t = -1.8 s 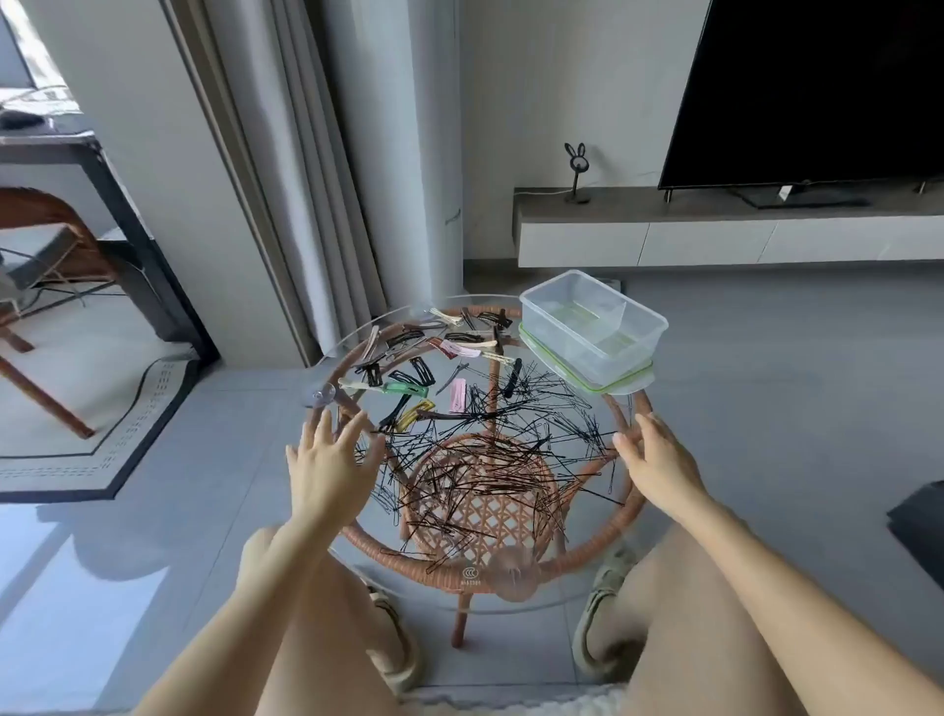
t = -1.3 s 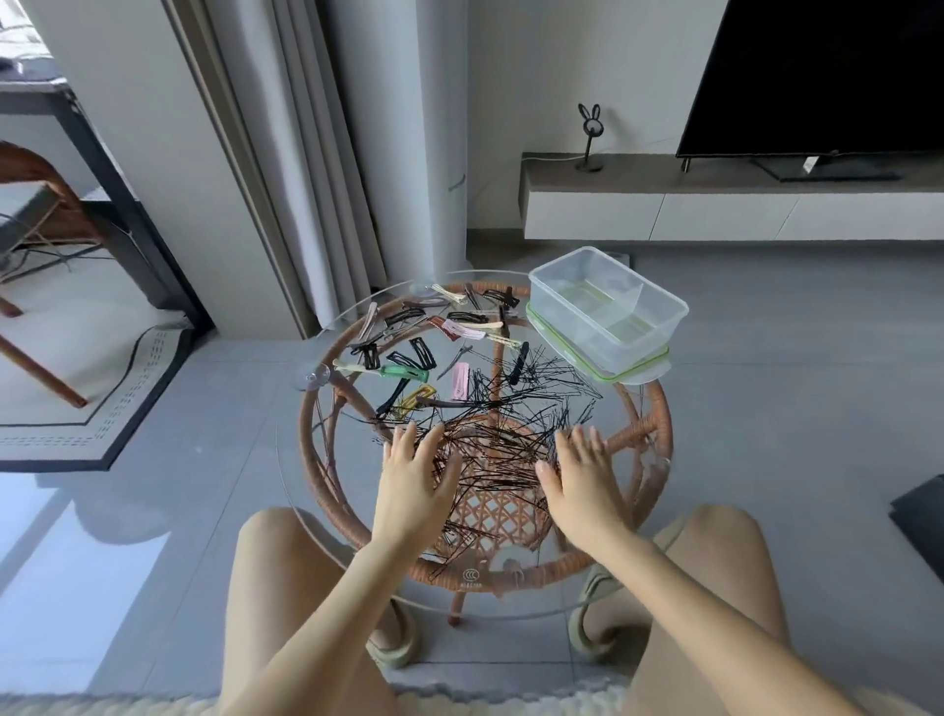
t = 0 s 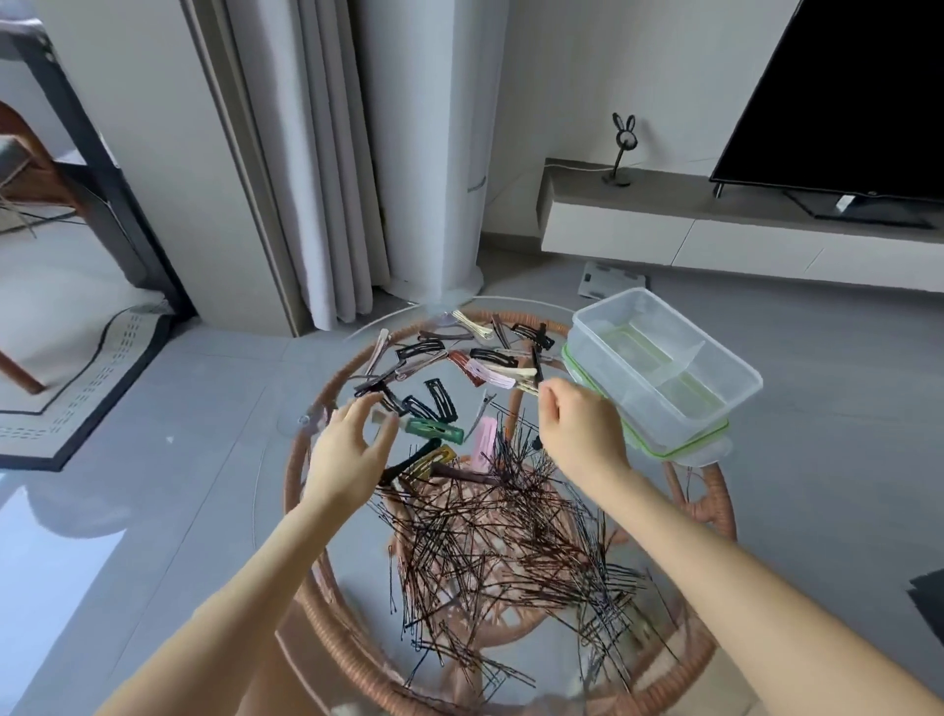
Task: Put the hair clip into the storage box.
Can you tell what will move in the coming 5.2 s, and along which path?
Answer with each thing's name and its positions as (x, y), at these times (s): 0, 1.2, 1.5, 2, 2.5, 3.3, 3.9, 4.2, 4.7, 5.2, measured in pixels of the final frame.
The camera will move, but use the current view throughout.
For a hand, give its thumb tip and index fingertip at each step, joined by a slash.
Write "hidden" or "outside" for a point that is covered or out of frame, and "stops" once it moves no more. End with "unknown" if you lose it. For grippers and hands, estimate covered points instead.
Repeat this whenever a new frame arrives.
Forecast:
clear plastic storage box: (661, 368) (661, 368) (661, 368) (661, 368) (661, 368) (661, 368) (626, 335) (548, 340) (671, 343) (596, 342)
green-rimmed box lid: (649, 404) (649, 404) (649, 404) (649, 404) (649, 404) (649, 404) (649, 404) (649, 404) (626, 393) (566, 371)
pile of black hairpins: (501, 549) (501, 549) (501, 549) (501, 549) (505, 523) (489, 556) stops
green hair clip: (435, 431) (435, 431) (438, 484) (443, 493) stops
pink hair clip: (484, 441) (484, 441) (498, 475) (509, 481) stops
left hand: (399, 412)/(384, 396) (428, 377)/(428, 380) (447, 425)/(441, 399) outside/(519, 593) (536, 578)/(522, 517) (461, 428)/(442, 411) (436, 421)/(435, 401) (435, 416)/(435, 398) (550, 353)/(539, 370) (481, 367)/(486, 363)
right hand: (548, 386)/(541, 395) (484, 398)/(473, 376) (513, 441)/(512, 425) (624, 708)/(617, 563) (530, 544)/(538, 475) (571, 434)/(566, 406) (613, 381)/(591, 371) (571, 386)/(538, 372) (676, 375)/(656, 351) (602, 377)/(573, 343)

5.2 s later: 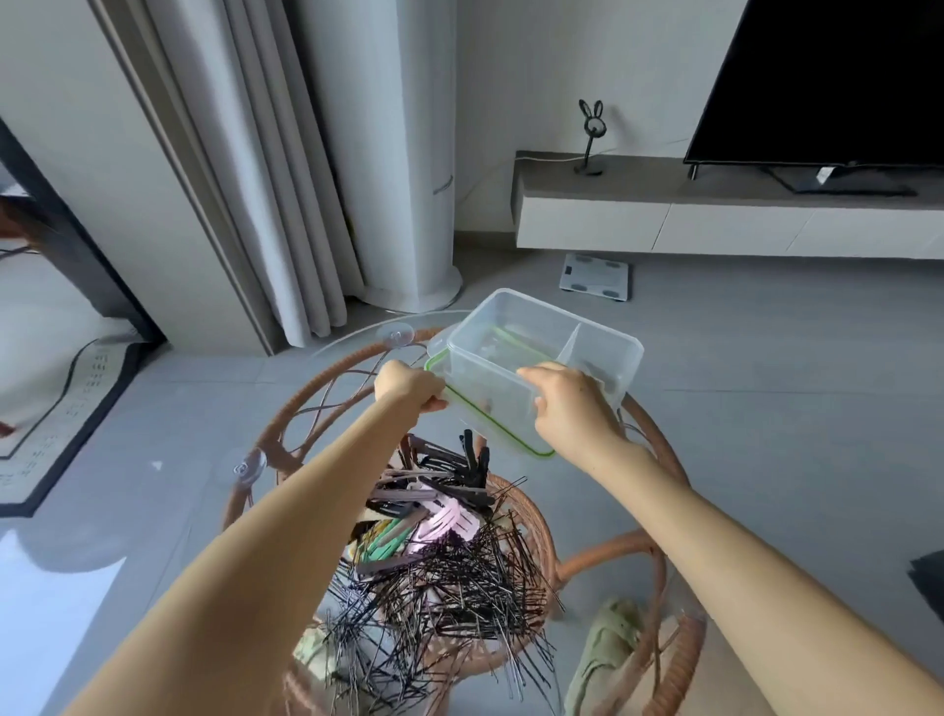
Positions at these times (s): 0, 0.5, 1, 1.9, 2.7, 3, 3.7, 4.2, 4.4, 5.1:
clear plastic storage box: (544, 362) (510, 375) stops
green-rimmed box lid: (516, 394) (503, 410) stops
bunch of black and taupe hair clips: hidden (421, 458) (410, 471) (488, 340) (475, 362) (475, 362) (475, 362) hidden hidden hidden
bunch of black hair clips: hidden hidden hidden hidden (367, 490) (365, 496) (361, 419) (464, 352) (470, 363) hidden
cream and dark hair clips: hidden hidden hidden hidden (423, 450) (401, 468) (505, 360) (483, 365) stops
left hand: (429, 394)/(433, 390) (401, 486)/(403, 429) (392, 469)/(402, 456) (438, 321)/(452, 314) (382, 513)/(378, 477) (374, 508)/(354, 479) (372, 398)/(371, 403) (443, 327)/(454, 345) (398, 440)/(395, 425) (372, 509)/(368, 505)
right hand: (552, 400)/(521, 364) (412, 485)/(446, 445) (428, 476)/(418, 464) (482, 323)/(479, 312) (413, 476)/(431, 438) (407, 483)/(399, 447) (480, 353)/(483, 348) (487, 354)/(483, 359) (453, 532)/(450, 457) (448, 511)/(497, 519)

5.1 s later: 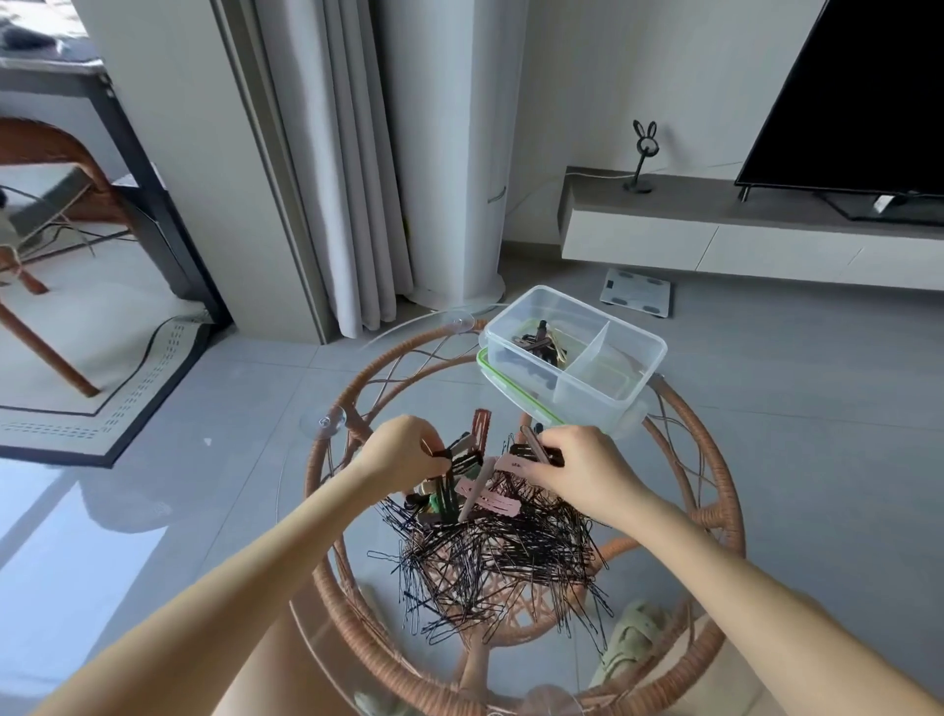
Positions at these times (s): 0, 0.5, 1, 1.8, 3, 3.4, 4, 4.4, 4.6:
green hair clip: (443, 502) (443, 502) (443, 502) (461, 485) (541, 352) stops
pink hair clip: (488, 497) (488, 497) (488, 497) (489, 476) (566, 340) stops
beige long hair clip: (565, 463) (565, 463) (565, 463) (565, 463) (565, 463) (571, 477) (587, 480) (595, 331) (590, 293)
black duckbill hair clip: hidden hidden hidden hidden (436, 495) (448, 483) (448, 442) (526, 327) (548, 297)
bunch of dark hair clips: (456, 450) (477, 370) (526, 337) hidden hidden hidden hidden hidden hidden
bunch of pink and mauve hair clips: (527, 452) (571, 380) (554, 335) (549, 344) hidden hidden hidden hidden hidden
left hand: (445, 460)/(440, 457) (470, 355)/(473, 354) (516, 304)/(522, 315) (457, 490)/(454, 469) (504, 318)/(503, 335) (448, 499)/(439, 473) (413, 434)/(422, 441) (511, 335)/(512, 344) (545, 313)/(545, 314)
right hand: (515, 464)/(559, 473) (556, 370)/(552, 381) (557, 313)/(566, 327) (471, 496)/(473, 474) (570, 316)/(575, 340) (596, 486)/(582, 472) (598, 466)/(576, 435) (589, 369)/(590, 378) (582, 341)/(580, 345)

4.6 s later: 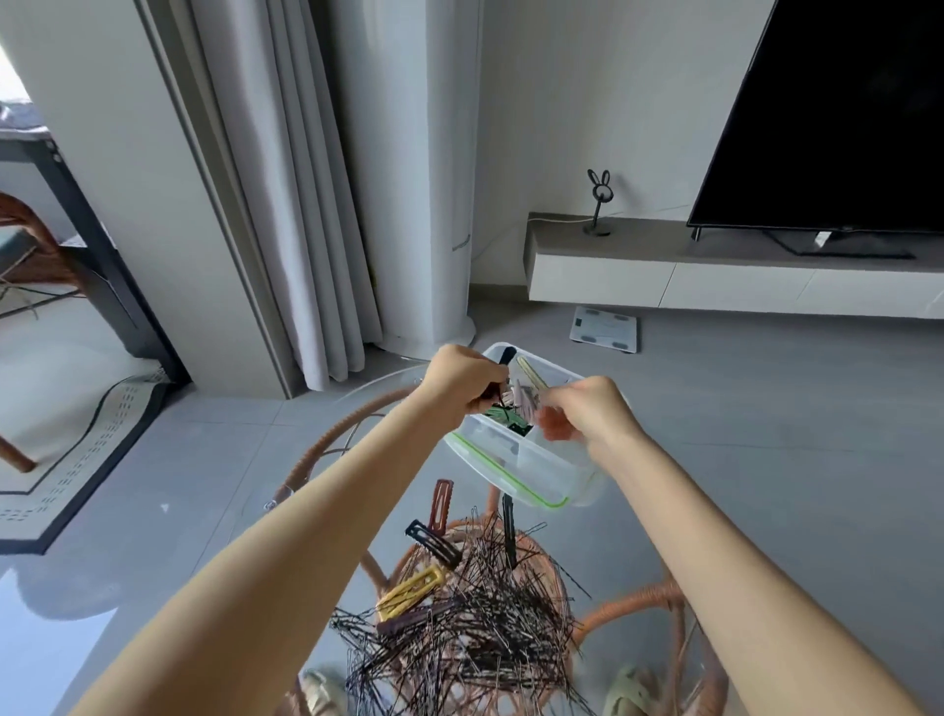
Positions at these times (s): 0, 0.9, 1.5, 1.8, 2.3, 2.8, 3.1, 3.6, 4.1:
yellow hair clip: (410, 592) (410, 592) (410, 592) (410, 592) (410, 592) (410, 592) (410, 592) (410, 592) (426, 580)
red-brown snap clip: (441, 506) (441, 506) (441, 506) (441, 506) (441, 506) (441, 506) (441, 506) (450, 519) (520, 520)
beige long hair clip: (534, 376) (503, 483) (491, 510) (500, 498) (500, 532) (514, 388) hidden hidden hidden
black duckbill hair clip: (503, 362) (451, 434) (448, 500) (453, 489) (436, 474) (484, 363) hidden hidden hidden
black snap clip: (434, 543) (434, 543) (434, 543) (434, 543) (434, 543) (434, 543) (434, 543) (428, 544) (390, 571)
left hand: (502, 378)/(502, 378) (466, 435)/(452, 438) (467, 499)/(454, 505) (476, 527)/(479, 543) (452, 510)/(448, 538) (499, 384)/(478, 423) (451, 436)/(444, 442) (436, 548)/(427, 529) (420, 586)/(402, 579)
right hand: (542, 405)/(539, 411) (518, 509)/(517, 510) (471, 521)/(489, 541) (482, 511)/(484, 526) (484, 548)/(509, 559) (524, 385)/(512, 415) (497, 429)/(476, 424) (465, 507)/(457, 497) (500, 525)/(529, 542)

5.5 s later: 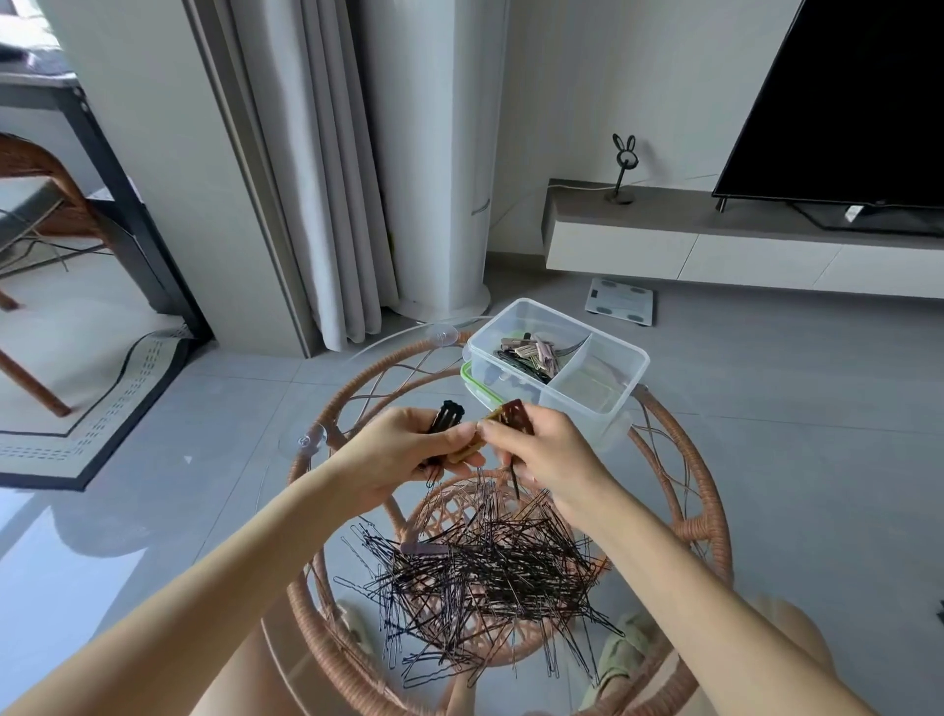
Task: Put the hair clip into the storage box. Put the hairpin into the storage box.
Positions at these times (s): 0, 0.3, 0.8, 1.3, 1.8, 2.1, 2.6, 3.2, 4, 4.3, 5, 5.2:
yellow hair clip: (493, 424) (538, 352) (529, 353) (521, 353) (521, 353) hidden hidden hidden hidden hidden hidden hidden
red-brown snap clip: (515, 415) (581, 336) (526, 338) hidden hidden hidden hidden hidden hidden hidden hidden hidden
long black hair clip: (513, 466) (564, 386) hidden hidden hidden hidden hidden hidden hidden hidden hidden hidden
black snap clip: (444, 422) (434, 409) (502, 328) hidden hidden hidden hidden hidden hidden hidden hidden hidden
dark brown hair clip: (425, 549) (425, 549) (425, 549) (425, 545) (455, 490) (519, 441) hidden hidden hidden hidden hidden hidden
bunch of black hairpins: hidden hidden hidden hidden hidden hidden hidden hidden hidden hidden (451, 537) (461, 507)
bunch of black hairpins: hidden hidden hidden hidden hidden hidden hidden hidden hidden hidden (514, 540) (532, 508)
left hand: (476, 432)/(480, 447) (469, 432)/(463, 430) (503, 317)/(506, 311) (438, 529)/(429, 518) (474, 496)/(463, 483) (478, 414)/(476, 398) (399, 448)/(395, 432) (465, 510)/(455, 473) (471, 494)/(447, 451) (474, 532)/(459, 481) (445, 542)/(461, 514) (440, 507)/(453, 497)
right hand: (481, 425)/(487, 436) (547, 351)/(553, 360) (526, 319)/(535, 324) (430, 546)/(432, 524) (450, 515)/(455, 500) (512, 431)/(508, 436) (574, 357)/(575, 397) (515, 521)/(507, 487) (495, 461)/(506, 436) (487, 524)/(485, 473) (520, 540)/(514, 507) (540, 517)/(541, 484)

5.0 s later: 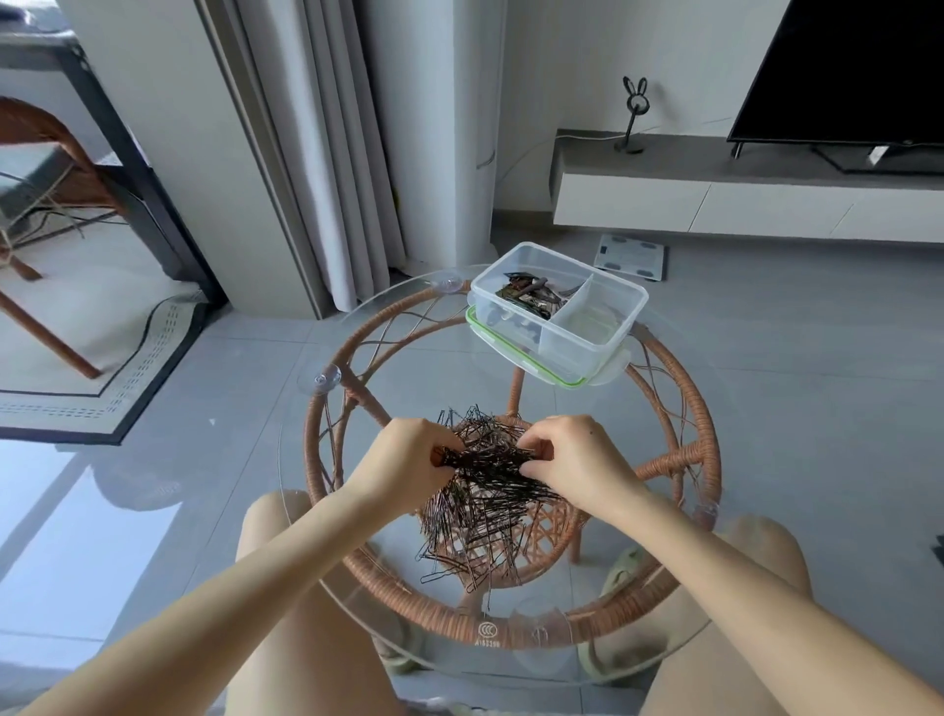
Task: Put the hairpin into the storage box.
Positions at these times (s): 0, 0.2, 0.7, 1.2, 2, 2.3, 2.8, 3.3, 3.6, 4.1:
bunch of black hairpins: (457, 459) (465, 430) (513, 342) (560, 307) (612, 328) (592, 328) stops
bunch of black hairpins: (515, 459) (530, 428) (596, 319) (591, 324) (596, 332) stops
left hand: (451, 460)/(466, 438) (445, 427)/(458, 420) (479, 335)/(496, 331) (533, 296)/(551, 300) (589, 315)/(597, 320) (590, 313)/(591, 314) (461, 384)/(455, 374) (471, 425)/(480, 408) (473, 389)/(473, 374) (472, 427)/(470, 413)
right hand: (521, 458)/(515, 431) (538, 435)/(539, 408) (596, 329)/(606, 308) (589, 304)/(610, 287) (638, 326)/(629, 332) (653, 333)/(633, 328) (568, 421)/(571, 392) (501, 457)/(488, 434) (517, 408)/(517, 380) (515, 470)/(517, 411)

